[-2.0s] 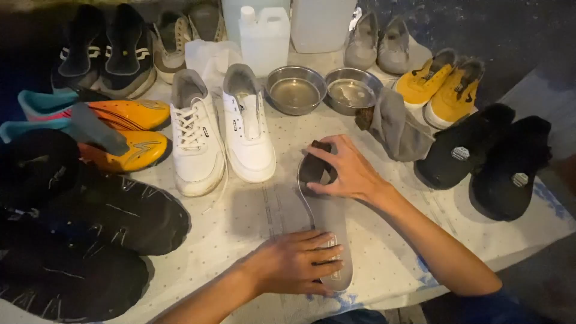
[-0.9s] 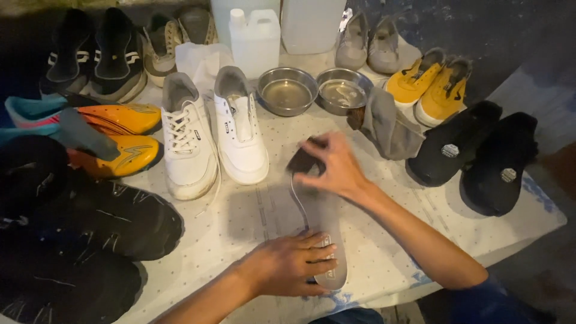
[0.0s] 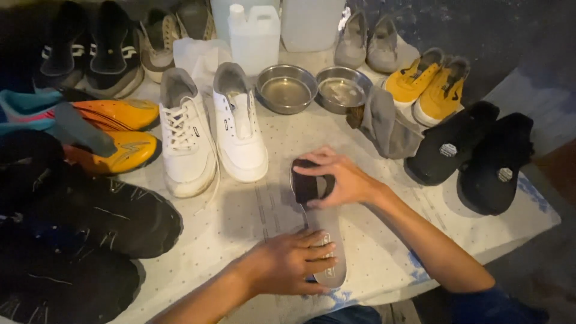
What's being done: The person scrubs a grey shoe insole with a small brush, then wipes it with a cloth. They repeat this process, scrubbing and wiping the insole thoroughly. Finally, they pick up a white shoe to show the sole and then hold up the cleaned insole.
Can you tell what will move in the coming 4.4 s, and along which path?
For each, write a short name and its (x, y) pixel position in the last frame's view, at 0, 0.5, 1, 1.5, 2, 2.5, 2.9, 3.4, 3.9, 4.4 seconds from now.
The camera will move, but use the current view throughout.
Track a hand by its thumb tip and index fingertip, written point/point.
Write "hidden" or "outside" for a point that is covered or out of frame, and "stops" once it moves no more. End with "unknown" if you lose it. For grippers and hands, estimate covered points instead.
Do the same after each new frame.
small black scrub brush: (305, 181) (303, 164) (307, 159) (312, 162) (307, 172) (305, 165) (307, 150) (311, 152) (321, 149) (324, 146)
right hand: (310, 207)/(293, 170) (297, 191)/(296, 151) (303, 183)/(301, 145) (311, 185)/(305, 148) (309, 196)/(297, 158) (297, 187)/(298, 151) (296, 168)/(306, 134) (305, 174)/(307, 138) (312, 169)/(319, 136) (315, 167)/(322, 132)

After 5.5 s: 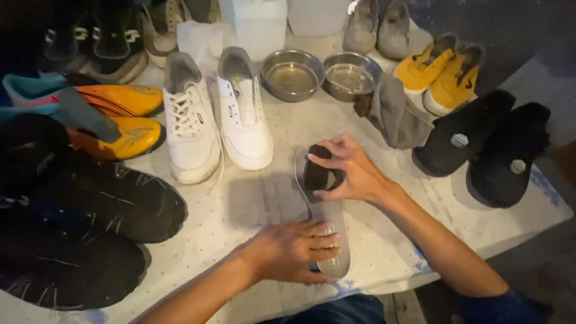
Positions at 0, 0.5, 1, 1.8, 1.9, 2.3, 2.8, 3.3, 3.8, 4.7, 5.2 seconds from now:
small black scrub brush: (318, 168) (311, 170) (311, 152) (305, 156) (310, 139) (307, 154) (312, 150) (324, 153) (331, 162) (340, 164) (337, 155)
left hand: (331, 282)/(336, 252) (331, 281)/(336, 253) (331, 282)/(336, 254) (330, 279)/(336, 251) (329, 279)/(337, 249) (331, 280)/(337, 251) (331, 281)/(337, 252) (329, 278)/(335, 250) (330, 279)/(336, 250) (331, 281)/(335, 253) (296, 269)/(296, 246)
right hand: (314, 194)/(306, 158) (311, 199)/(300, 159) (306, 176)/(307, 139) (300, 183)/(296, 148) (299, 160)/(305, 124) (303, 178)/(300, 141) (304, 175)/(306, 140) (317, 176)/(315, 139) (327, 188)/(321, 148) (337, 187)/(333, 147) (334, 181)/(328, 145)

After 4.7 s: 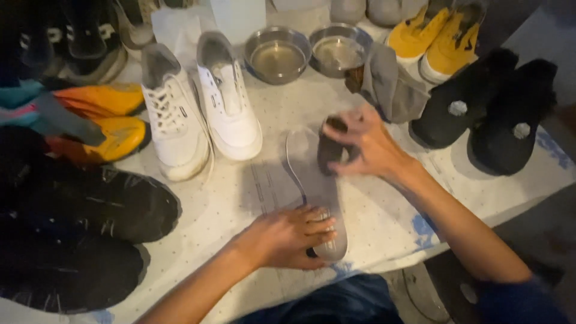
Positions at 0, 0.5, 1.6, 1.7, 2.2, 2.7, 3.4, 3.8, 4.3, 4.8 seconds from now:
grey shoe insole: (320, 191) (311, 186) stops
small black scrub brush: (331, 145) (328, 135) (335, 153) (338, 144) (329, 147) (332, 150) (341, 148) (344, 142) (335, 147) (320, 135)
left hand: (328, 263)/(331, 236) (292, 255)/(291, 232) (309, 255)/(292, 230) (309, 255)/(295, 228) (309, 251)/(294, 229) (304, 250)/(292, 229) (304, 254)/(295, 228) stops
right hand: (331, 168)/(322, 128) (327, 162)/(318, 126) (343, 182)/(324, 143) (341, 170)/(329, 134) (332, 171)/(317, 133) (339, 175)/(321, 140) (343, 174)/(330, 138) (345, 169)/(332, 132) (338, 172)/(325, 131) (307, 151)/(319, 118)

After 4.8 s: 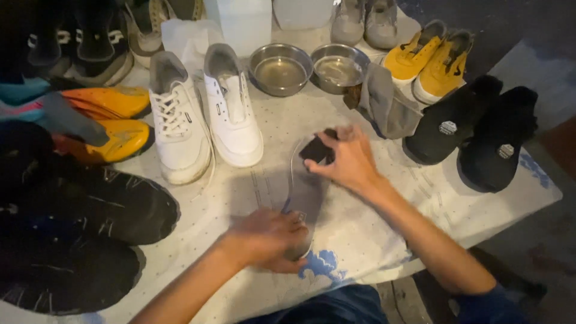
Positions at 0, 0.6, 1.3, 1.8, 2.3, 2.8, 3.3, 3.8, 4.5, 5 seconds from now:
grey shoe insole: (307, 195) (324, 201) (326, 198) (324, 198) (325, 199) (323, 199) (320, 201) stops
small black scrub brush: (319, 148) (304, 150) (319, 142) (324, 140) (319, 145) (315, 147) (320, 155) (326, 151) (320, 155) (316, 167)
left hand: (304, 264)/(295, 236) (334, 271)/(332, 243) (333, 272)/(332, 241) (331, 271)/(331, 241) (331, 271)/(331, 240) (327, 270)/(330, 240) (313, 272)/(320, 243) (310, 275)/(318, 245) stops
right hand: (306, 163)/(318, 132) (293, 169)/(305, 135) (307, 158)/(319, 127) (311, 158)/(325, 124) (313, 165)/(312, 129) (318, 172)/(305, 136) (327, 179)/(308, 145) (327, 177)/(313, 142) (321, 178)/(311, 141) (319, 195)/(304, 154)

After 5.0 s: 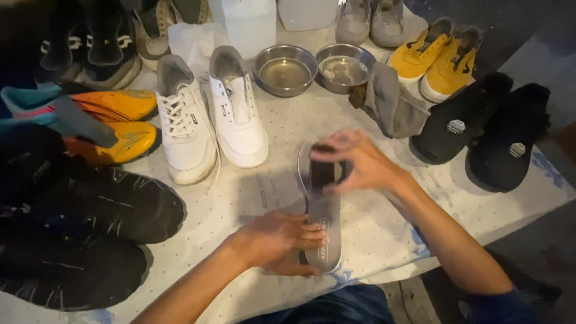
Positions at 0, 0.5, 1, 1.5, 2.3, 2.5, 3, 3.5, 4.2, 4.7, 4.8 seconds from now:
small black scrub brush: (323, 167) (325, 170) (331, 166) (325, 168) (315, 169) (308, 151) (318, 176) (312, 155) (316, 148) (327, 141) (319, 146)
right hand: (325, 196)/(310, 155) (330, 197)/(313, 159) (334, 194)/(321, 156) (326, 194)/(316, 154) (316, 199)/(298, 159) (302, 181)/(300, 142) (318, 207)/(305, 167) (307, 182)/(303, 148) (304, 174)/(309, 135) (315, 160)/(325, 130) (312, 171)/(313, 132)

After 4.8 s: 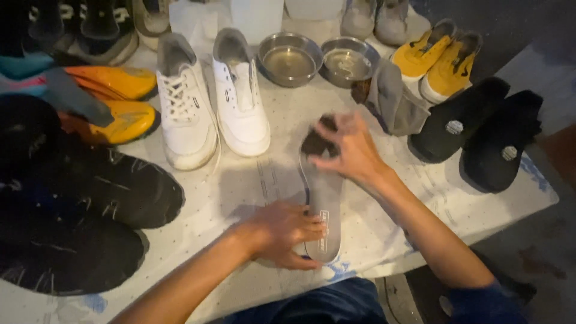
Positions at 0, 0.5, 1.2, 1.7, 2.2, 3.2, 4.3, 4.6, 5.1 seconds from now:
grey shoe insole: (325, 193) (325, 193) (326, 193) (325, 189) (307, 177) (295, 160) (278, 174) (297, 158) (293, 164)
small black scrub brush: (319, 137) (342, 144) (352, 163) (363, 131) (364, 136) (371, 145) stops
grey cloth: (397, 101) (397, 101) (397, 101) (397, 101) (397, 101) (389, 92) (298, 163) (322, 126) (293, 163)
left hand: (321, 266)/(321, 238) (320, 268)/(326, 236) (318, 266)/(328, 235) (326, 264)/(317, 231) (306, 242)/(290, 196) (282, 198)/(271, 164) (286, 183)/(274, 172) (284, 186)/(273, 174) (281, 186)/(270, 179)
right hand: (312, 161)/(315, 122) (334, 170)/(335, 133) (346, 195)/(333, 155) (350, 152)/(352, 117) (361, 150)/(364, 127) (399, 99)/(403, 76) (286, 150)/(289, 139) (318, 117)/(321, 114) (278, 161)/(287, 147)

